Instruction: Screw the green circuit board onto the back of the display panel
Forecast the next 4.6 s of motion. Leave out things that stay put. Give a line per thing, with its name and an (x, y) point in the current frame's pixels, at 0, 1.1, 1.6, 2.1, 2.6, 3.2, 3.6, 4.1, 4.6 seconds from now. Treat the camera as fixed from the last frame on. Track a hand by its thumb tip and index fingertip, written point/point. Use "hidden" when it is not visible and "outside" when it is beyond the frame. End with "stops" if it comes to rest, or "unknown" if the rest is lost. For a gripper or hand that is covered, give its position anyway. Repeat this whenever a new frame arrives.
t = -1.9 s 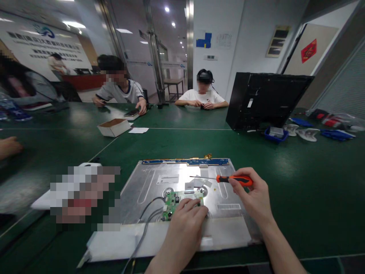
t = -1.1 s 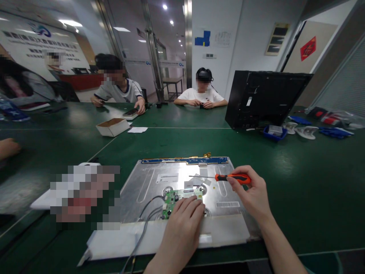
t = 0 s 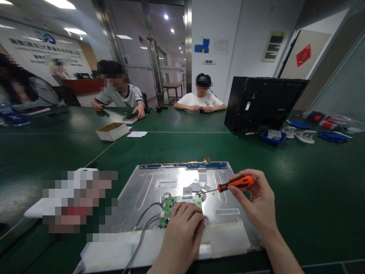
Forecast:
orange and black screwdriver: (232, 184) (222, 201) (212, 200) (212, 198) (211, 197) stops
right hand: (229, 186)/(237, 178) (222, 205)/(224, 183) (212, 205)/(206, 182) (212, 202)/(208, 181) (212, 202)/(207, 182) (210, 202)/(206, 181) (207, 204)/(203, 184) (211, 206)/(203, 184) (209, 208)/(203, 183)

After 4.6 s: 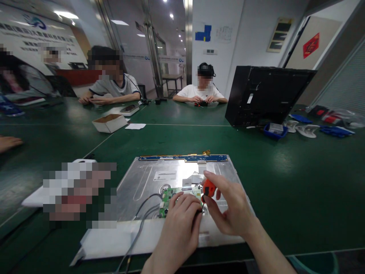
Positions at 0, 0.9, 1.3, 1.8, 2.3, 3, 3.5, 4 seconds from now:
left hand: (197, 214)/(204, 214) (197, 212)/(205, 213) (197, 213)/(204, 214) (198, 223)/(206, 221) (217, 273)/(209, 231) (214, 267)/(208, 228) stops

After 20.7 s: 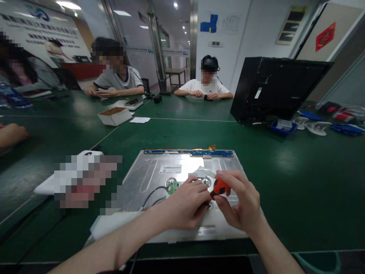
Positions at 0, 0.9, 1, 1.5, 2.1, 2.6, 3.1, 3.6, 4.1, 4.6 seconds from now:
right hand: (219, 194)/(215, 174) (223, 195)/(221, 176) (221, 195)/(223, 177) (219, 197)/(219, 179) (216, 194)/(221, 179) (219, 193)/(218, 173) stops

